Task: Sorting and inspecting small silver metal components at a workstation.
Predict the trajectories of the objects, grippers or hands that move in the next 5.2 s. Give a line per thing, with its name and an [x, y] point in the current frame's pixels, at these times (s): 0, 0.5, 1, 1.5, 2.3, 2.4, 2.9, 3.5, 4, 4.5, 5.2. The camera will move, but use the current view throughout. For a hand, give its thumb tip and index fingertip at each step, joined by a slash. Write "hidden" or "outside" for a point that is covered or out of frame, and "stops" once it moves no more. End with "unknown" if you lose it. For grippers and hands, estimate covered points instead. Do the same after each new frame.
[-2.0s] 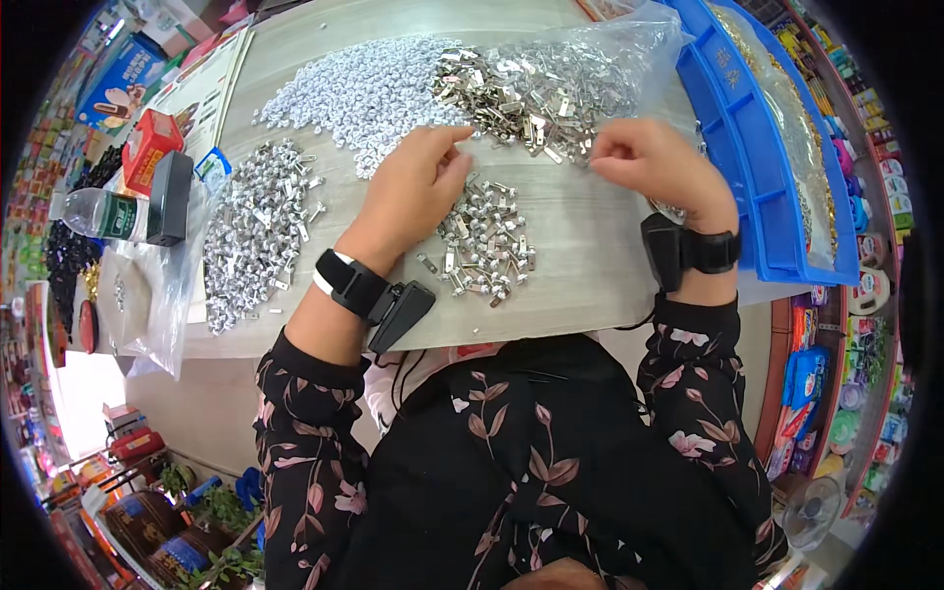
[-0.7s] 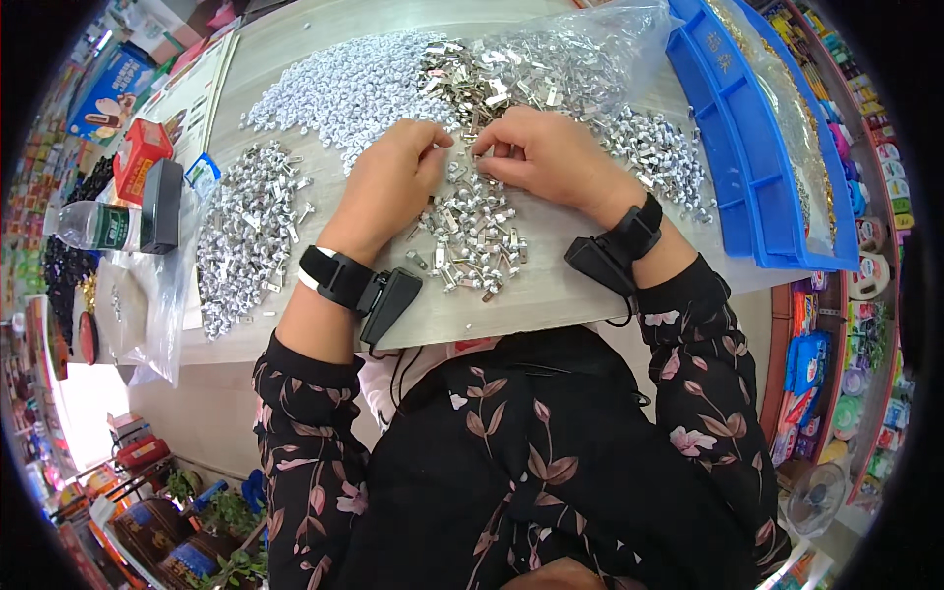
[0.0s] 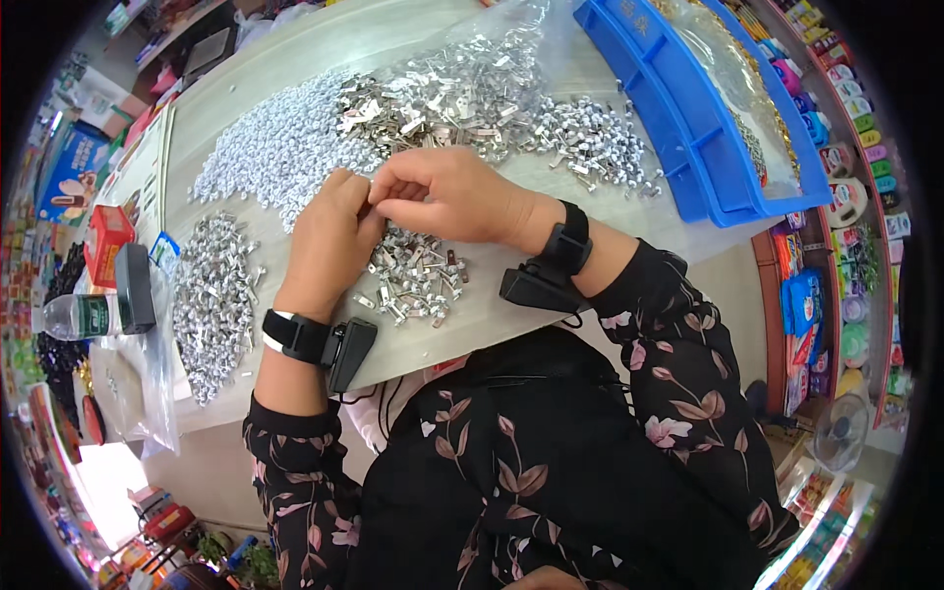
small silver metal clip: [388, 183] [376, 181] [376, 178] [375, 176] [388, 206] [389, 209] hidden hidden hidden hidden hidden
left hand: [377, 208]/[374, 198] [366, 182]/[369, 175] [355, 177]/[368, 172] [354, 173]/[365, 171] [380, 181]/[378, 177] [368, 178]/[369, 170] [368, 192]/[366, 188] [363, 188]/[355, 183] [366, 172]/[376, 165] [355, 171]/[368, 167] [357, 170]/[367, 166]
right hand: [390, 209]/[386, 197] [396, 193]/[388, 183] [401, 184]/[390, 177] [398, 183]/[390, 176] [401, 202]/[394, 197] [404, 204]/[397, 200] [415, 175]/[402, 162] [408, 172]/[406, 162] [406, 162]/[399, 156] [401, 165]/[387, 153] [401, 175]/[390, 165]

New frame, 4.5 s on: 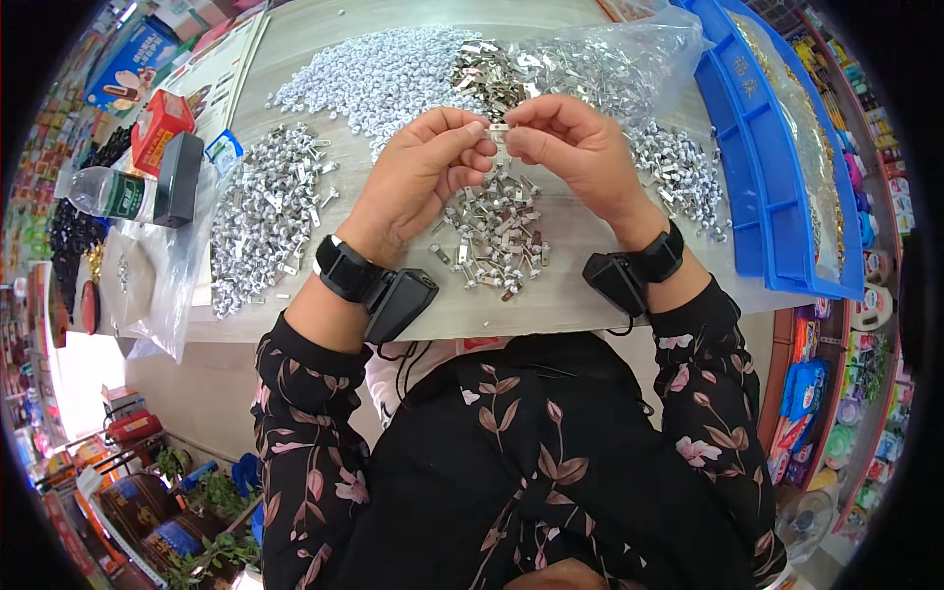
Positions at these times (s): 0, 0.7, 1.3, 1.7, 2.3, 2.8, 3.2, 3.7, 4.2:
small silver metal clip: hidden hidden hidden hidden [502, 154] [500, 140] [499, 136] [489, 136] [491, 134]
left hand: [472, 125]/[483, 126] [475, 124]/[483, 124] [500, 148]/[488, 138] [445, 130]/[443, 123] [452, 153]/[447, 142] [452, 146]/[451, 136] [470, 129]/[481, 127] stops
right hand: [520, 135]/[507, 119] [517, 144]/[507, 131] [506, 160]/[498, 150] [508, 165]/[499, 162] [521, 159]/[515, 148] [517, 153]/[511, 144] [521, 148]/[510, 136] [513, 150]/[503, 139] [510, 151]/[503, 141]

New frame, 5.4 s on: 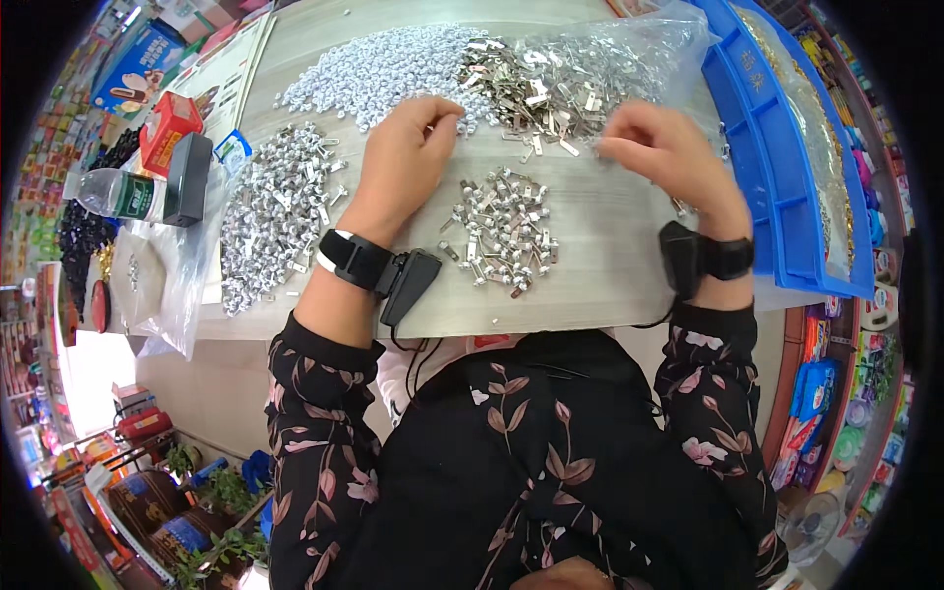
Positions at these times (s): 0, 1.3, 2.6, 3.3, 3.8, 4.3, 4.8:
small silver metal clip: hidden hidden hidden [503, 132] [488, 130] [470, 129] [468, 133]
left hand: [457, 119]/[458, 112] [463, 140]/[457, 138] [302, 252]/[300, 244] [457, 154]/[446, 150] [469, 127]/[472, 129] [447, 122]/[455, 118] [453, 130]/[459, 123]
right hand: [608, 147]/[614, 148] [506, 144]/[509, 136] [524, 141]/[522, 133] [519, 142]/[516, 131] [505, 156]/[496, 144] [491, 145]/[488, 135] [486, 153]/[482, 138]

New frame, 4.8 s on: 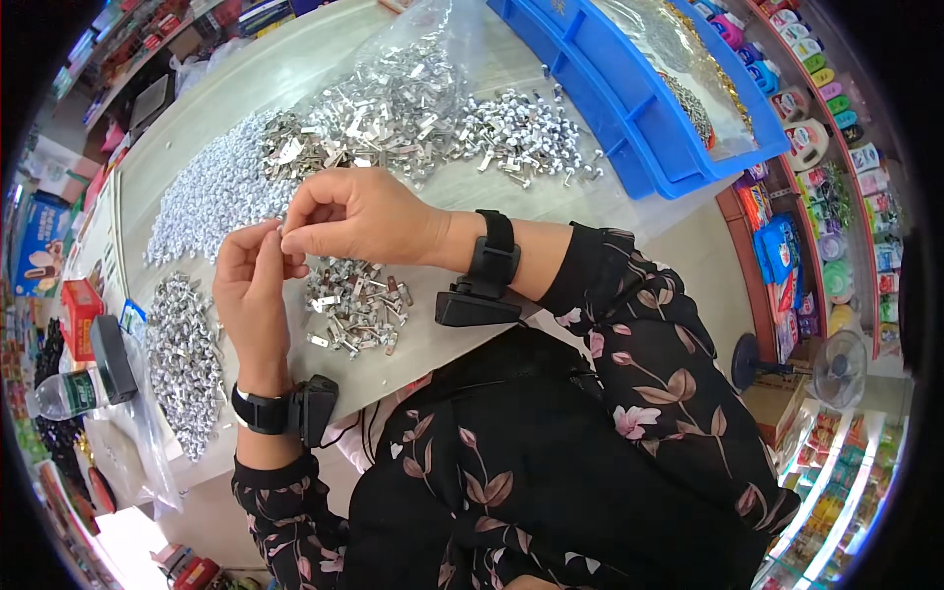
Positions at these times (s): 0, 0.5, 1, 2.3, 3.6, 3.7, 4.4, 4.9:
left hand: [269, 234]/[273, 224] [284, 239]/[281, 223] [263, 235]/[275, 223] [295, 223]/[293, 206] [301, 226]/[307, 226] [300, 227]/[306, 227] [299, 220]/[308, 214] [293, 214]/[306, 212]
right hand: [298, 246]/[292, 231] [302, 253]/[295, 233] [300, 246]/[294, 232] [347, 237]/[344, 232] [419, 170]/[409, 172] [430, 161]/[419, 162] [348, 206]/[348, 193] [325, 203]/[316, 199]

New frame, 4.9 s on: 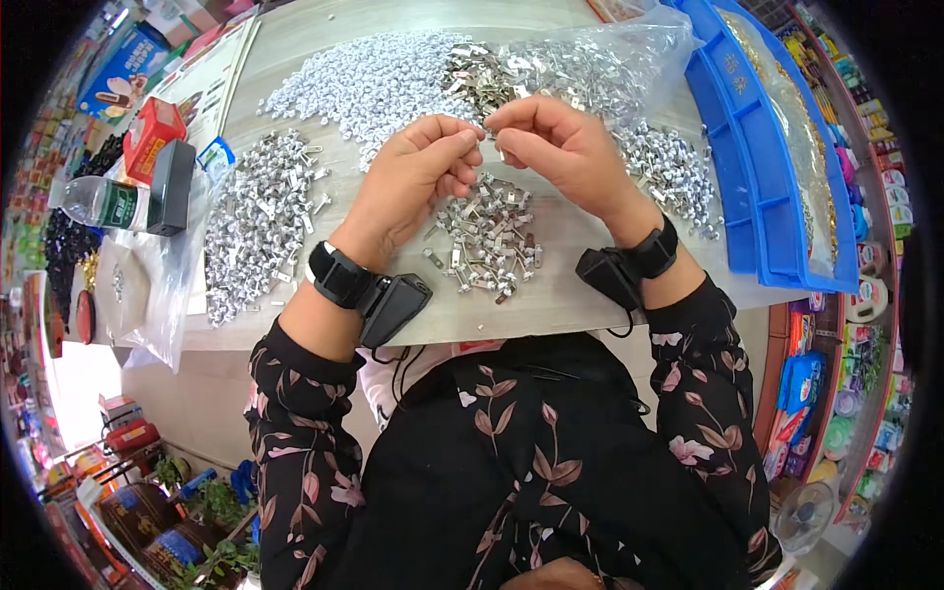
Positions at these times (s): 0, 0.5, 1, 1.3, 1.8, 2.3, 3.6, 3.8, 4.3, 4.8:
left hand: [468, 131]/[477, 137] [457, 125]/[471, 128] [459, 124]/[469, 129] [467, 122]/[474, 127] [490, 135]/[481, 135] [492, 145]/[474, 139] [452, 148]/[450, 131] [454, 149]/[451, 137] [467, 179]/[465, 173] [498, 134]/[495, 133]
right hand: [510, 138]/[498, 130] [501, 147]/[490, 139] [505, 145]/[497, 142] [506, 141]/[497, 139] [519, 140]/[511, 127] [491, 149]/[483, 146] [532, 196]/[528, 188] [530, 153]/[533, 147] [519, 154]/[519, 144] [545, 158]/[545, 158]

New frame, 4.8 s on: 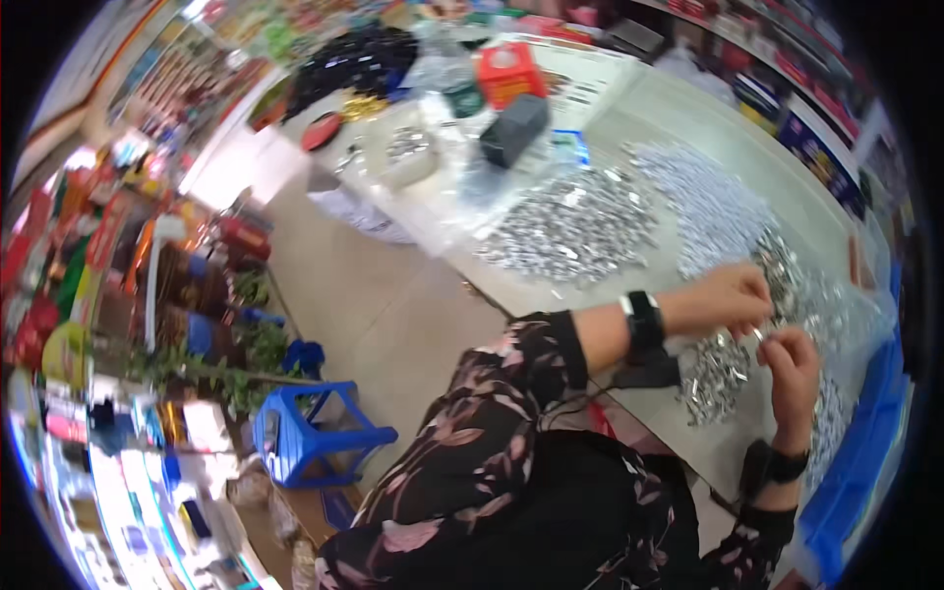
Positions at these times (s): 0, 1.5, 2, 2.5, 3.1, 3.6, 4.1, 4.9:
small silver metal clip: [760, 335] [750, 307] [736, 314] hidden hidden hidden hidden hidden
small silver metal clip: hidden hidden hidden [749, 315] hidden hidden [770, 310] hidden
left hand: [764, 311]/[760, 307] [757, 325]/[753, 304] [737, 276]/[734, 274] [721, 287]/[715, 278] [760, 294]/[767, 284] [777, 305]/[779, 311] [765, 301]/[762, 299] [727, 283]/[726, 273]
right hand: [770, 346]/[770, 346] [753, 323]/[750, 311] [739, 327]/[737, 320] [770, 335]/[772, 328] [775, 322]/[770, 316] [797, 328]/[791, 314] [766, 327]/[765, 320] [761, 333]/[759, 324]

